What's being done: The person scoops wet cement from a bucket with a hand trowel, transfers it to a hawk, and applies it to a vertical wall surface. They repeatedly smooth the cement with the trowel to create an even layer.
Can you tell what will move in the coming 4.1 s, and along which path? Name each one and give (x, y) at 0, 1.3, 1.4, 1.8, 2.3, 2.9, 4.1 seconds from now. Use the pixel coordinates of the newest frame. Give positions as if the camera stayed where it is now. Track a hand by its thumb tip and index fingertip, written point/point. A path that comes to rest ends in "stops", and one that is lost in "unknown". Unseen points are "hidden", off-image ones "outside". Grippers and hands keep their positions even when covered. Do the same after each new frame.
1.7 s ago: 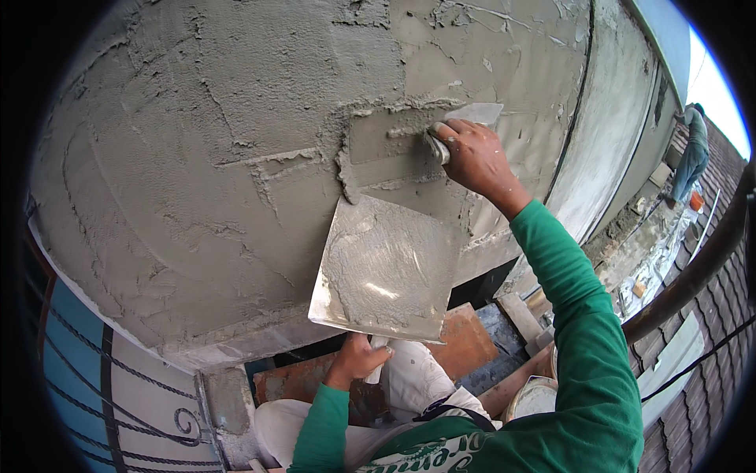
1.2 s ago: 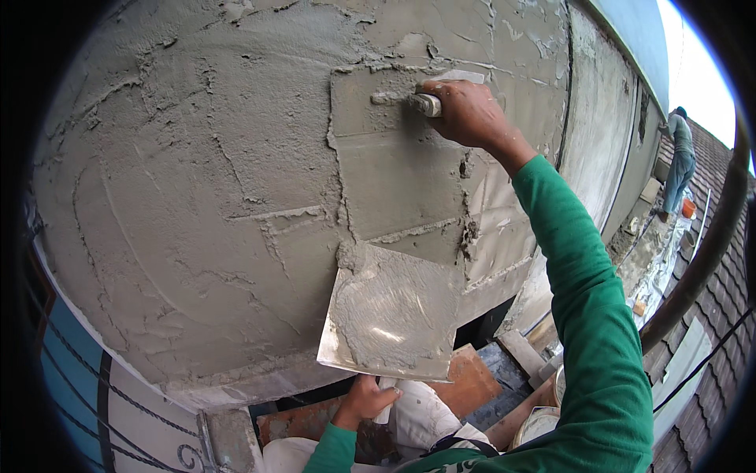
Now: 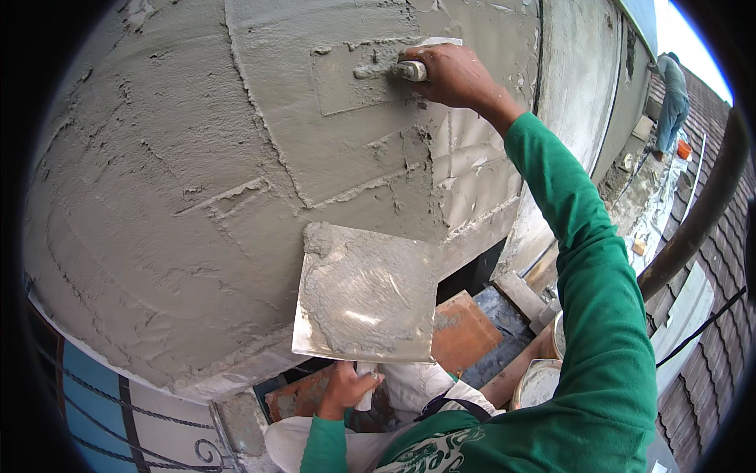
square metal plastering hawk: (367, 293) (396, 351) (394, 355) (403, 355) (359, 418) (352, 448) (364, 357)
rectangular finishing trowel: (392, 73) (415, 331) (414, 335) (423, 336) (387, 405) (316, 472) (405, 304)
left hand: (376, 376)/(374, 364) (409, 416)/(408, 402) (408, 419)/(406, 406) (419, 418)/(416, 408) (385, 467)/(383, 448) outside/(370, 458) (380, 421)/(379, 405)
right hand: (417, 79)/(412, 66) (444, 81)/(450, 84) (438, 83)/(448, 89) (436, 82)/(445, 84) (478, 186)/(485, 175) (310, 467)/(289, 456) (424, 316)/(422, 310)

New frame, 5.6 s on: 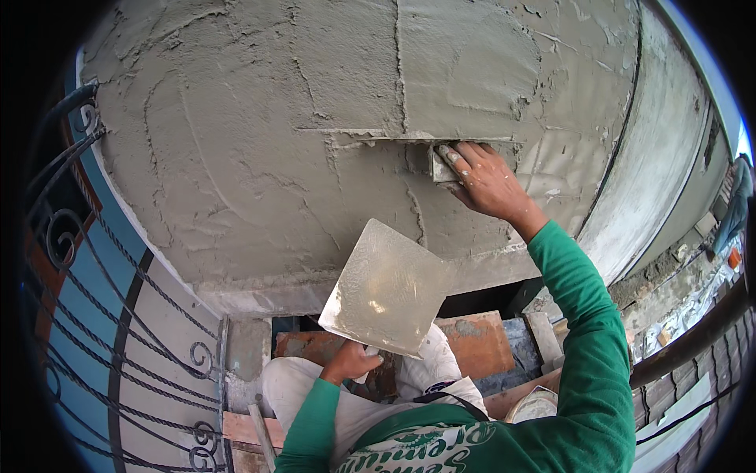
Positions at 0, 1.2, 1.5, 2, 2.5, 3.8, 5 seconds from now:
square metal plastering hawk: (385, 290) (403, 283) (456, 289) (496, 292) (514, 303) (500, 306) (517, 305)
rectangular finishing trowel: (435, 149) (562, 50) (627, 254) (623, 339) (621, 344) stops
wooden-handled scooping trowel: (588, 395) (588, 395) (588, 395) (588, 395) (586, 387) (585, 388) (598, 376)
left hand: (382, 357)/(377, 333) (391, 351)/(392, 342) (440, 338)/(441, 326) (482, 330)/(480, 320) (499, 333)/(496, 326) (484, 338)/(483, 329) (498, 331)/(498, 323)
right hand: (457, 180)/(450, 148) (568, 53)/(573, 44) (626, 262)/(636, 254) (630, 335)/(636, 330) (600, 365)/(605, 364) (596, 369)/(596, 370) (607, 353)/(608, 355)

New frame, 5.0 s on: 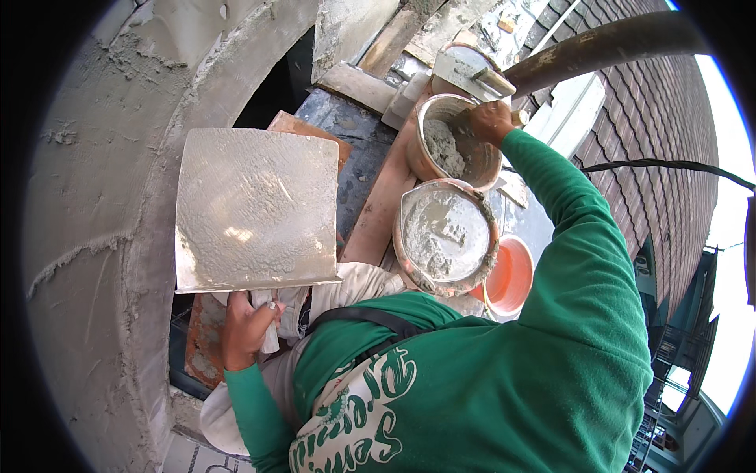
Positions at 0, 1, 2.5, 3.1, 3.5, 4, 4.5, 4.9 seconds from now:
square metal plastering hawk: (257, 210) (356, 158) (373, 153) (358, 164) (325, 162) (318, 183) (306, 168) (322, 161)
wooden-handled scooping trowel: (470, 132) (461, 130) (461, 150) (465, 154) (471, 135) (397, 111) (479, 112) (472, 136)
left hand: (274, 307)/(261, 277) (340, 216)/(339, 199) (355, 207)/(360, 190) (341, 223)/(340, 205) (319, 230)/(319, 214) (319, 257)/(323, 237) (311, 251)/(314, 236) (324, 245)/(324, 230)
right hand: (480, 124)/(482, 124) (478, 132)/(481, 133) (477, 147)/(487, 143) (485, 155)/(488, 151) (509, 146)/(510, 147) (442, 154)/(446, 136) (513, 144)/(520, 143) (489, 133)/(491, 131)

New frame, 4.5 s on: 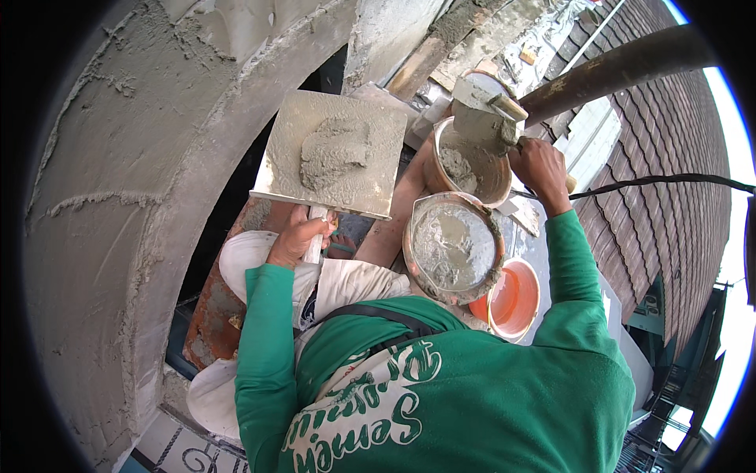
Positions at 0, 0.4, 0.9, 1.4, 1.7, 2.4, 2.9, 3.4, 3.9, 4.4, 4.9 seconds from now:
square metal plastering hawk: (332, 154) (346, 151) (349, 147) (345, 148) (338, 154) (332, 159) (301, 177) (311, 278) (234, 275) (194, 300) (176, 343)
rectangular finishing trowel: (493, 104) (493, 104) (493, 104) (493, 104) (493, 104) (493, 104) (502, 100) (558, 86) (463, 153) (308, 341) (287, 375)
wooden-handled scooping trowel: (491, 132) (487, 155) (472, 161) (470, 163) (477, 150) (481, 106) (498, 188) stops
left hand: (326, 224)/(331, 213) (338, 222)/(340, 211) (339, 217)/(342, 205) (339, 219)/(342, 203) (332, 223)/(336, 202) (323, 231)/(330, 213) (304, 278)/(312, 255) (319, 380)/(318, 347) (275, 361)/(270, 333) (258, 386)/(251, 356) (260, 411)/(248, 385)
right hand: (512, 151)/(519, 151) (497, 148)/(499, 147) (479, 159)/(486, 154) (488, 164)/(491, 161) (499, 157)/(500, 154) (499, 147)/(509, 145) (523, 102)/(526, 85) (574, 104)/(584, 94) (497, 122)/(471, 131) (381, 379)/(324, 377) (364, 428)/(305, 426)

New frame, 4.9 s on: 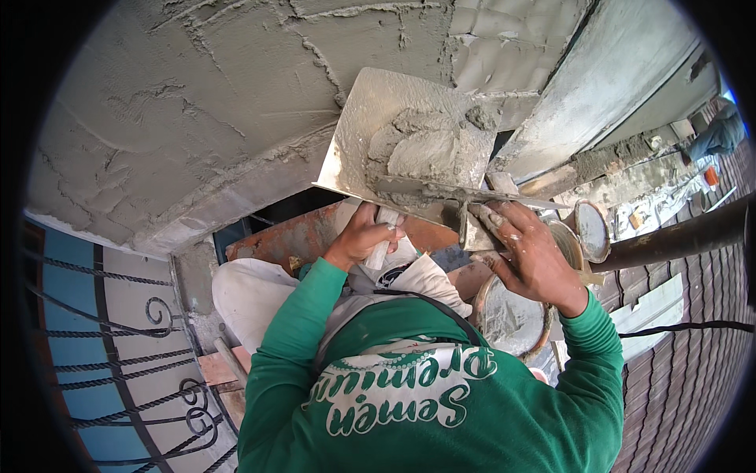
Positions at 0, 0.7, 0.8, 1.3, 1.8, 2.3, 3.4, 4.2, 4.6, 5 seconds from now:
square metal plastering hawk: (409, 144) (363, 80) (348, 73) (254, 68) (127, 52) (118, 123) (182, 129) (166, 163) (164, 191) (164, 192)
rectangular finishing trowel: (468, 203) (419, 157) (410, 141) (317, 76) hidden hidden hidden hidden hidden hidden
left hand: (397, 232)/(404, 213) (357, 208)/(368, 180) (348, 202)/(357, 172) (273, 192)/(270, 163) (161, 195)/(151, 146) (144, 224)/(142, 193) (189, 229)/(188, 212) (182, 266)/(186, 267) (186, 285)/(188, 284) (191, 283)/(189, 265)
right hand: (492, 259)/(483, 212) (455, 195)/(446, 179) (451, 178)/(440, 163) (363, 100)/(345, 84) unknown

